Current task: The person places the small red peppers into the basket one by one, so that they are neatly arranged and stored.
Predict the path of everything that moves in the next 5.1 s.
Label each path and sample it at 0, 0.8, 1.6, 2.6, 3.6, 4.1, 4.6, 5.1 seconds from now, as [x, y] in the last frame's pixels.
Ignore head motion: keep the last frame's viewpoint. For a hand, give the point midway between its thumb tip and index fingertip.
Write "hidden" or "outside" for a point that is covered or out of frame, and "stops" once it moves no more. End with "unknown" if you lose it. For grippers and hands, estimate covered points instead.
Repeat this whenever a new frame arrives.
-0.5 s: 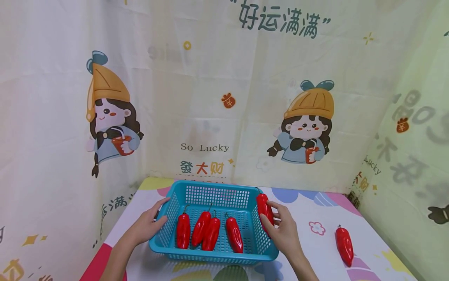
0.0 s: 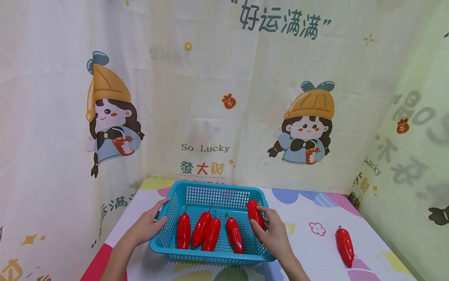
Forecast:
small red pepper: [255, 215] [244, 236] stops
right hand: [254, 217] [252, 217] [260, 214] [281, 214] [304, 220] [315, 220] [320, 221] [326, 226]

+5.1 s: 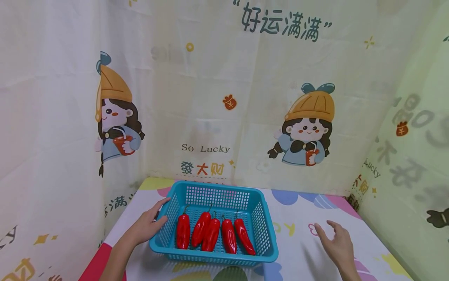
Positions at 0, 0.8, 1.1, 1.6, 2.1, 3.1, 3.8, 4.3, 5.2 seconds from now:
small red pepper: [345, 246] [345, 246] [344, 241] [349, 243] [350, 245] [351, 248] [352, 236] [348, 228] [332, 215]
right hand: [325, 227] [336, 235] [339, 238] [345, 244] [348, 249] [354, 252] [353, 239] [350, 230] [331, 216]

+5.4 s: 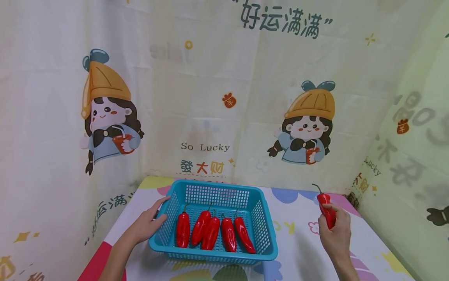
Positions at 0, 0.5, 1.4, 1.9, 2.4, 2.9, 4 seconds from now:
small red pepper: [327, 212] [313, 209] [284, 211] [271, 215] [261, 219] [248, 233] [248, 233]
right hand: [326, 213] [312, 212] [281, 215] [267, 219] [257, 221] [256, 224] [262, 221]

